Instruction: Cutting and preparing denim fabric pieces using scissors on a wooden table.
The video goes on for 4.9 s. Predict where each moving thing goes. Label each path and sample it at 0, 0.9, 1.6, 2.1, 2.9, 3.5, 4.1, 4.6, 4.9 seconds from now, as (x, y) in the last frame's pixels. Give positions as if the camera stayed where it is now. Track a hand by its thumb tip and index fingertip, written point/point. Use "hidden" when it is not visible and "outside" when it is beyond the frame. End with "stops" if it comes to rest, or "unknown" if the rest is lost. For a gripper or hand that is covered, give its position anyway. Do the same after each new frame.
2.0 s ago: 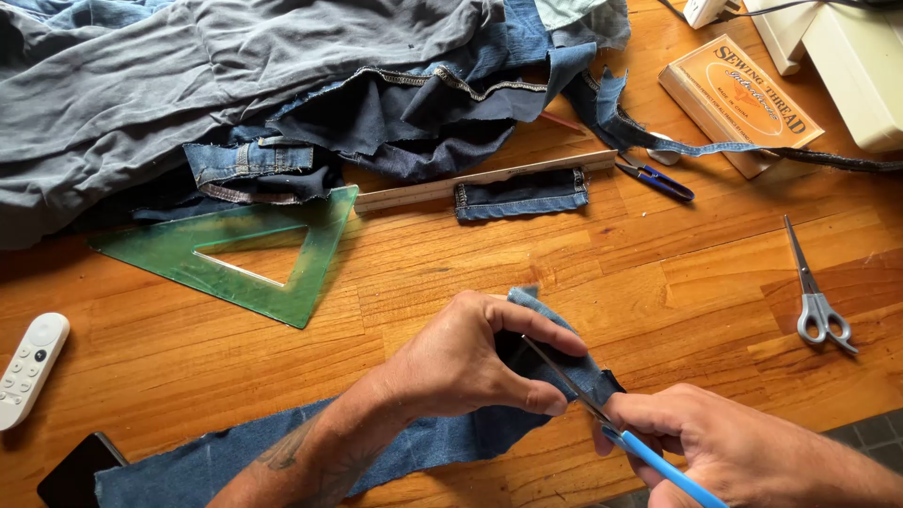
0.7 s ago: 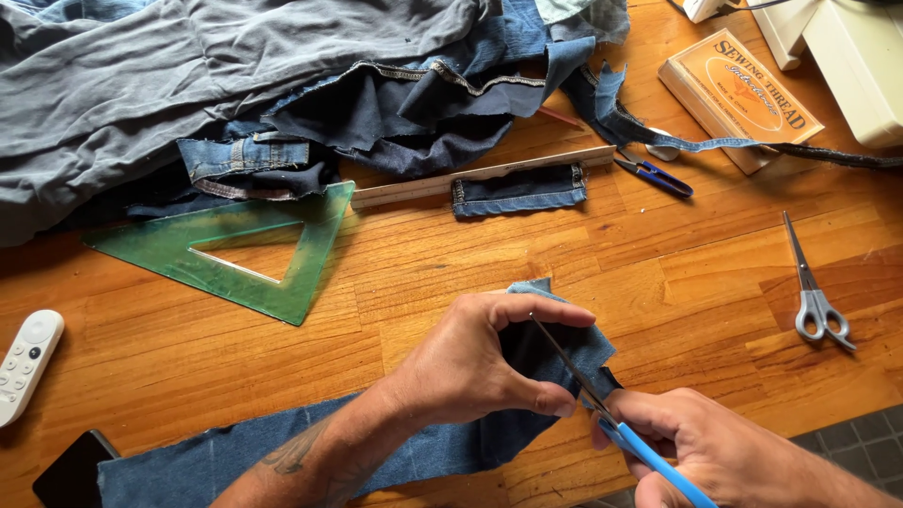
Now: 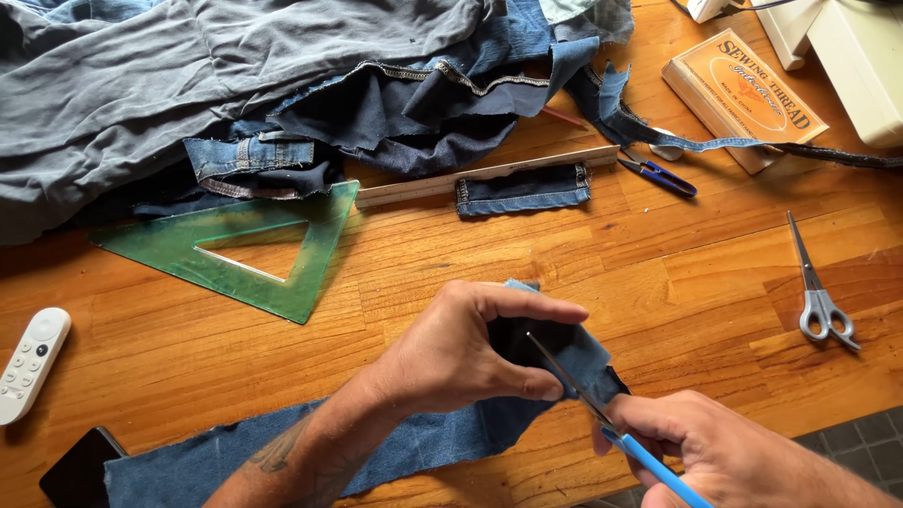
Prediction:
blue-handled scissors: (610, 426) (603, 420) (605, 426) (603, 425) (601, 431) (596, 429) stops
left hand: (563, 394)/(587, 317) (557, 402)/(590, 314) (555, 400)/(589, 307) (557, 403)/(586, 305) (553, 385)/(562, 319) (546, 402)/(569, 322) (547, 413)/(576, 330) stops
right hand: (638, 500)/(602, 457) (631, 490)/(586, 457) (620, 500)/(602, 462) (621, 494)/(604, 461) (621, 501)/(592, 470) (625, 506)/(595, 466) (603, 506)/(590, 472) (616, 498)/(585, 471) (610, 503)/(589, 471)

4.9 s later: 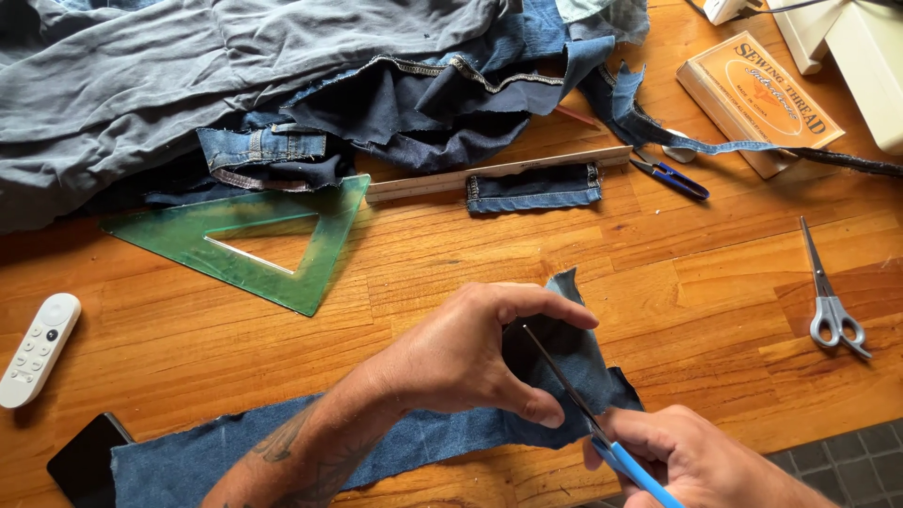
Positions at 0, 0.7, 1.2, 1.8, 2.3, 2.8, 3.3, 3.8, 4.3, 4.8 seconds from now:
blue-handled scissors: (600, 435) (601, 431) (611, 440) (601, 439) (605, 437) (606, 435) (602, 431) (603, 435) (606, 435) (614, 449)
long denim strip: (398, 440) (395, 444) (393, 434) (391, 438) (392, 439) (391, 442) (392, 441) (395, 441) (393, 439) (377, 442)
left hand: (558, 418)/(590, 330) (561, 424)/(597, 332) (543, 396)/(575, 330) (539, 400)/(581, 336) (541, 394)/(585, 327) (544, 394)/(585, 321) (549, 404)/(589, 326) (554, 414)/(592, 340) (556, 420)/(595, 345) (543, 420)/(594, 341)
right hand: (616, 503)/(594, 470) (610, 504)/(598, 470) (626, 497)/(604, 481) (625, 497)/(600, 480) (630, 502)/(595, 473) (617, 501)/(606, 477) (609, 496)/(593, 468) (597, 498)/(570, 466) (611, 481)/(594, 473) (600, 503)/(561, 464)

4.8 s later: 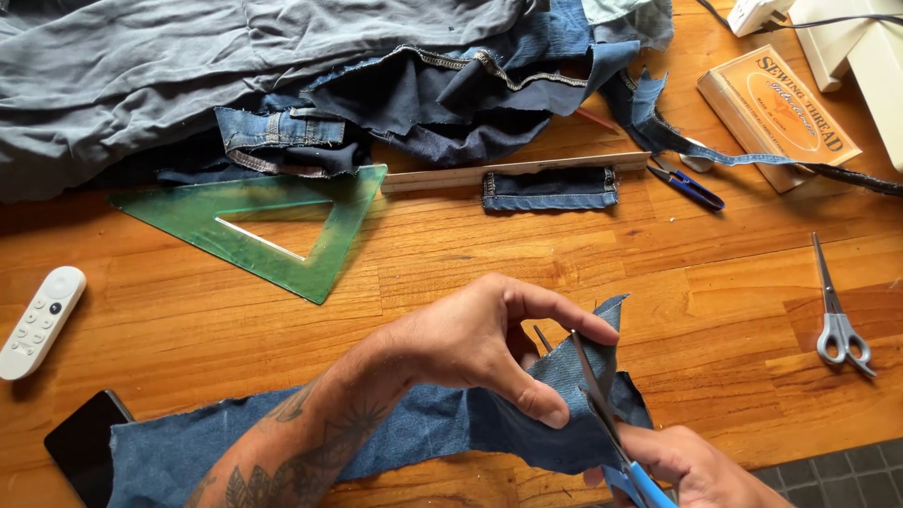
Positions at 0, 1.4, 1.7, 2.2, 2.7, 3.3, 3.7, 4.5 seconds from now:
blue-handled scissors: (621, 452) (599, 433) (587, 420) (707, 319) (727, 255) (674, 290) (711, 262) (759, 251)
long denim strip: (409, 429) (358, 422) (362, 422) (351, 447) (426, 454) stops
light blue denim square: hidden hidden hidden (597, 361) (668, 275) stops
left hand: (561, 418)/(612, 342) (540, 421)/(599, 360) (540, 423)/(602, 361) (524, 433)/(604, 370) (524, 296)/(537, 247) (616, 338)/(608, 252) (642, 324)/(634, 239) (567, 275)/(549, 197)
right hand: (606, 505)/(567, 465) (586, 497)/(561, 435) (586, 481)/(561, 448) (634, 379)/(644, 297) (706, 290)/(732, 252) (675, 324)/(678, 253) (704, 305)/(721, 245) (744, 299)/(768, 233)

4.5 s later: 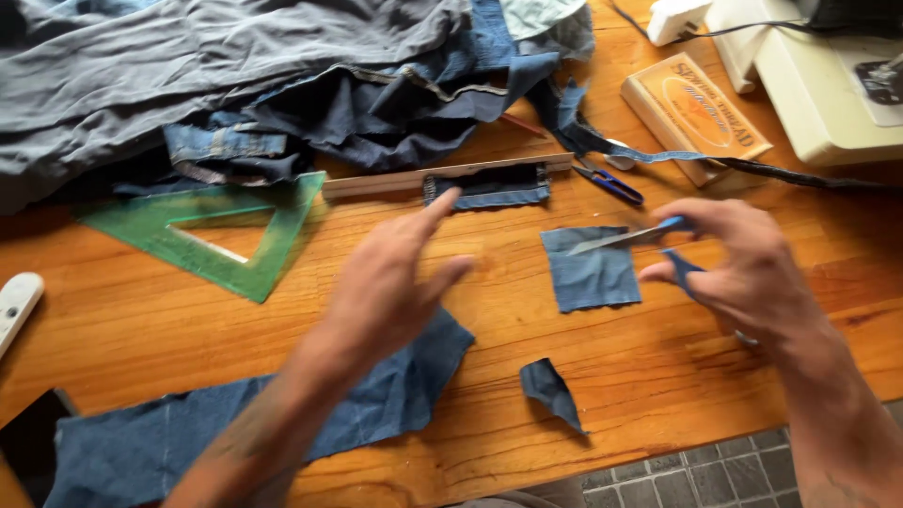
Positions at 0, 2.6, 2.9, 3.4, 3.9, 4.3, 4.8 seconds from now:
blue-handled scissors: (652, 236) hidden hidden hidden (485, 451) (471, 447) (475, 449)
long denim strip: (240, 416) (245, 429) (242, 430) (245, 424) (257, 428) stops
left hand: (469, 262)/(454, 192) (412, 412)/(454, 429) (416, 401)/(473, 416) (404, 396)/(444, 395) (428, 407)/(479, 396) (426, 416)/(480, 402) (422, 422)/(480, 404)

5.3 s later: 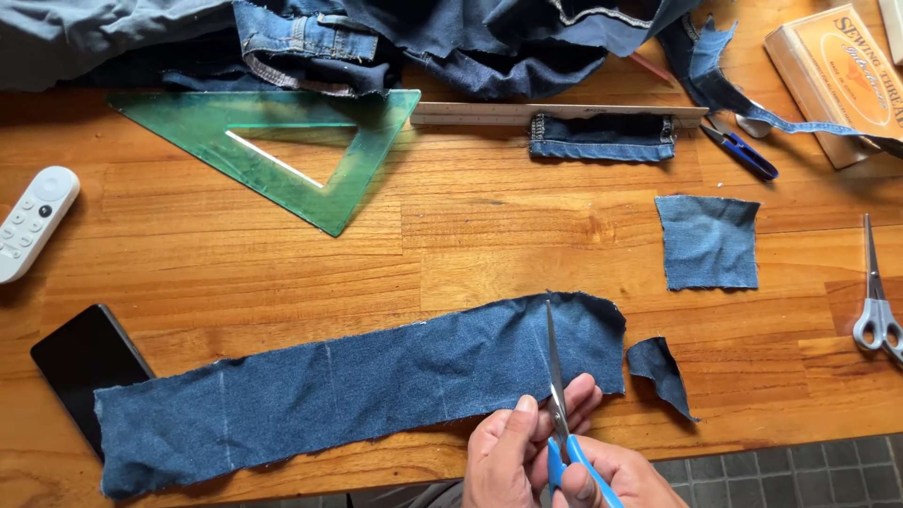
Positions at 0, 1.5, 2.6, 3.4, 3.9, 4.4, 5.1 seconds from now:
blue-handled scissors: (560, 421) (570, 392) (590, 384) (590, 408) (598, 414) (589, 402) (577, 394)
long denim strip: (367, 385) (373, 384) (343, 387) (386, 379) (381, 382) (385, 391) (386, 397)
left hand: (533, 397)/(586, 386) (537, 410)/(578, 394) (532, 324)/(505, 234) (533, 322)/(560, 267) (532, 331)/(562, 293) (553, 366)/(577, 320) (556, 393)/(585, 350)
right hand: (573, 478)/(541, 491) (585, 453)/(549, 456) (617, 461)/(567, 444) (666, 460)/(554, 450) (596, 480)/(564, 464) (614, 470)/(554, 441) (593, 459)/(545, 438)

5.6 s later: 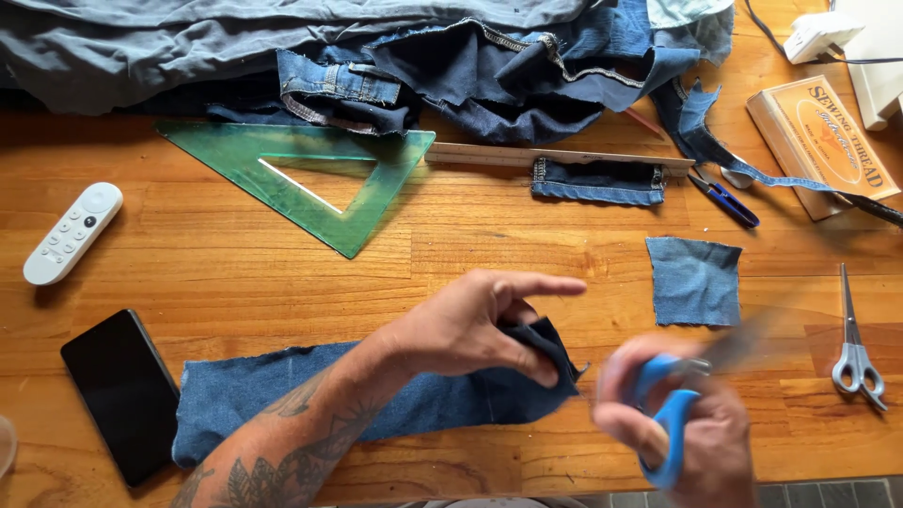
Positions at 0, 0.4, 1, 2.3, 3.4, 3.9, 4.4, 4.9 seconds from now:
blue-handled scissors: (691, 370) (748, 283) (573, 345) (582, 459) (574, 449) (576, 450) (579, 459) (576, 450)
long denim strip: (395, 398) (396, 395) (385, 394) (429, 414) (416, 416) stops
dark denim square: (547, 350) (630, 299) (669, 288) stops
left hand: (550, 386)/(590, 292) (530, 326)/(544, 247) (476, 359)/(470, 343) (512, 408)/(554, 344) (509, 409)/(547, 350) (509, 410)/(550, 352) (512, 414)/(555, 352) (533, 421)/(562, 352)
right hand: (593, 429)/(609, 370) (682, 312)/(708, 278) (580, 380)/(584, 342) outside/(571, 505) outside/(571, 489) outside/(578, 493) outside/(581, 500) outside/(566, 489)

